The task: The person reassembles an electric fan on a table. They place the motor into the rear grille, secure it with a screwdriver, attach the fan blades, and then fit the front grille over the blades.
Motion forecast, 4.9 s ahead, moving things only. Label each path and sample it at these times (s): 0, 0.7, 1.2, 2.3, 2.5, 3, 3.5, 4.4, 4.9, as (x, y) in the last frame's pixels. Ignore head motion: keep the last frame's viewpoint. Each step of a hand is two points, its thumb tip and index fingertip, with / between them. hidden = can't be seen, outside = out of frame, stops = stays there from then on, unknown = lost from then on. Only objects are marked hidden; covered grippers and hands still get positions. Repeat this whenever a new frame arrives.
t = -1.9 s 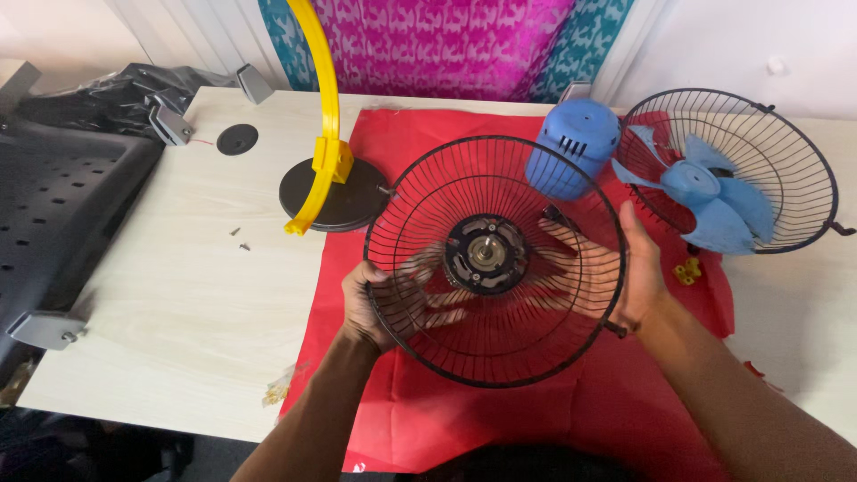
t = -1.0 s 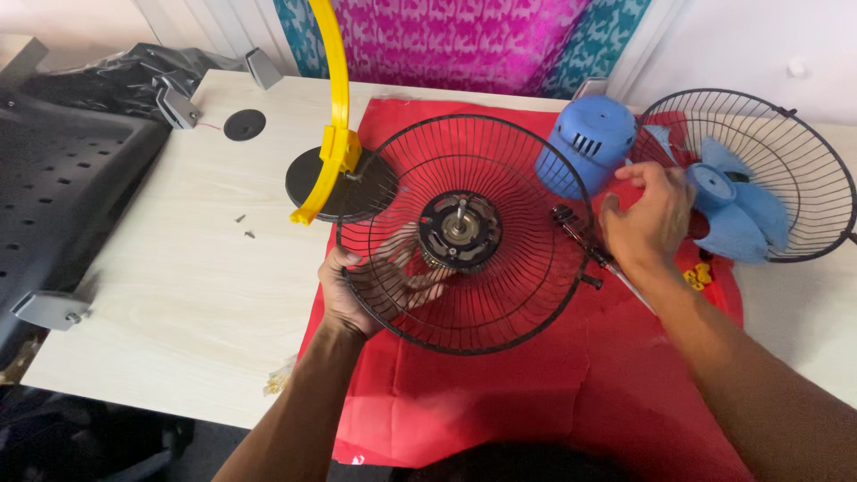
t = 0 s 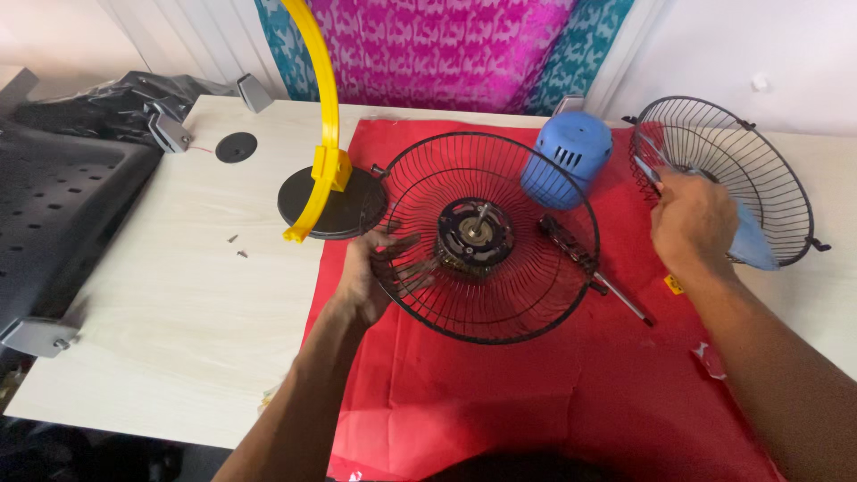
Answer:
blue plastic fan blade: (710, 204) (748, 166) (796, 121) (491, 166) (473, 186) (473, 214) (472, 220) (479, 219) (471, 224)
left hand: (390, 234)/(406, 226) (419, 234)/(402, 176) (483, 239)/(485, 194) (437, 212)/(452, 182) (442, 212)/(450, 182) (450, 213)/(452, 215) (450, 240)/(452, 220) (464, 241)/(466, 241) (463, 228)/(466, 220)
right hand: (660, 193)/(652, 175) (680, 193)/(670, 174) (719, 168)/(705, 147) (502, 258)/(474, 247) (490, 277)/(462, 267) (497, 228)/(494, 189) (464, 254)/(472, 205) (469, 255)/(475, 203) (464, 257)/(467, 200)

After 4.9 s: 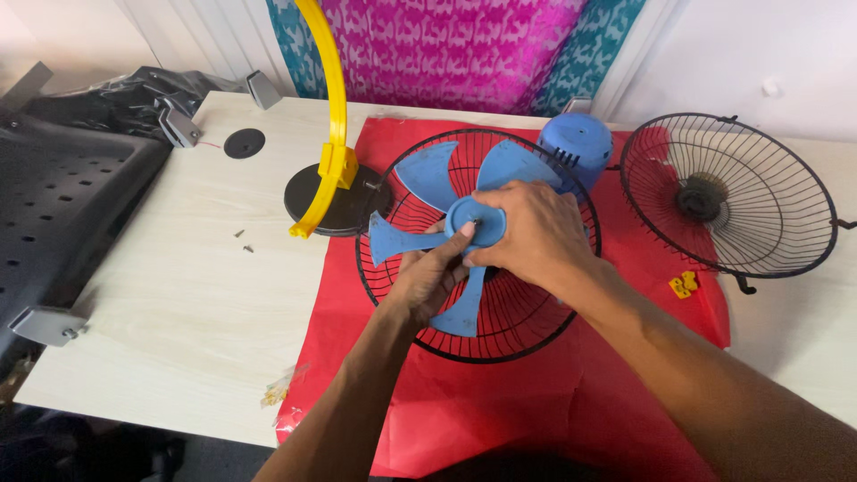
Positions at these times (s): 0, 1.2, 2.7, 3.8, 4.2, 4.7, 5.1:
left hand: (467, 229)/(470, 221) (428, 217)/(411, 186) (481, 240)/(443, 244) (426, 220)/(402, 201) (437, 229)/(409, 205) (442, 236)/(402, 192) (444, 241)/(402, 197)
right hand: (467, 258)/(472, 202) (478, 264)/(476, 202) (482, 254)/(464, 201) (486, 258)/(471, 192) (470, 250)/(478, 196) (456, 237)/(499, 213) (538, 185)/(543, 179)

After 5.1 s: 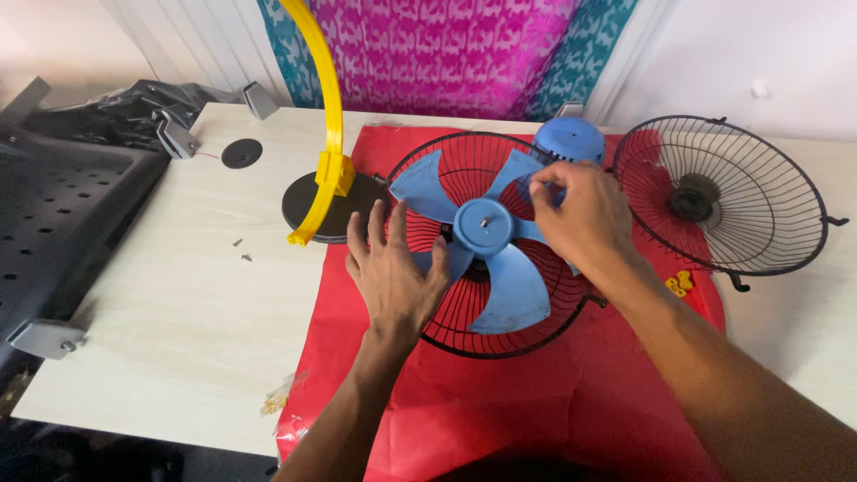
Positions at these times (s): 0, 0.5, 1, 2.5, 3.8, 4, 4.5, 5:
black front wire grille with logo: (716, 195) (716, 195) (719, 190) outside (522, 51) (501, 106) (472, 211) (484, 227)
left hand: (441, 245)/(399, 202) (486, 208)/(488, 176) (486, 191)/(492, 167) (450, 137)/(434, 110) (348, 88)/(366, 103) (335, 122)/(355, 136) (342, 173)/(357, 207) (388, 211)/(378, 234)
right hand: (533, 188)/(538, 183) (616, 209)/(627, 182) (634, 229)/(633, 204) (713, 25)/(725, 10) (658, 101)/(654, 87) (633, 139)/(628, 126) (610, 182)/(576, 192) (586, 221)/(584, 233)

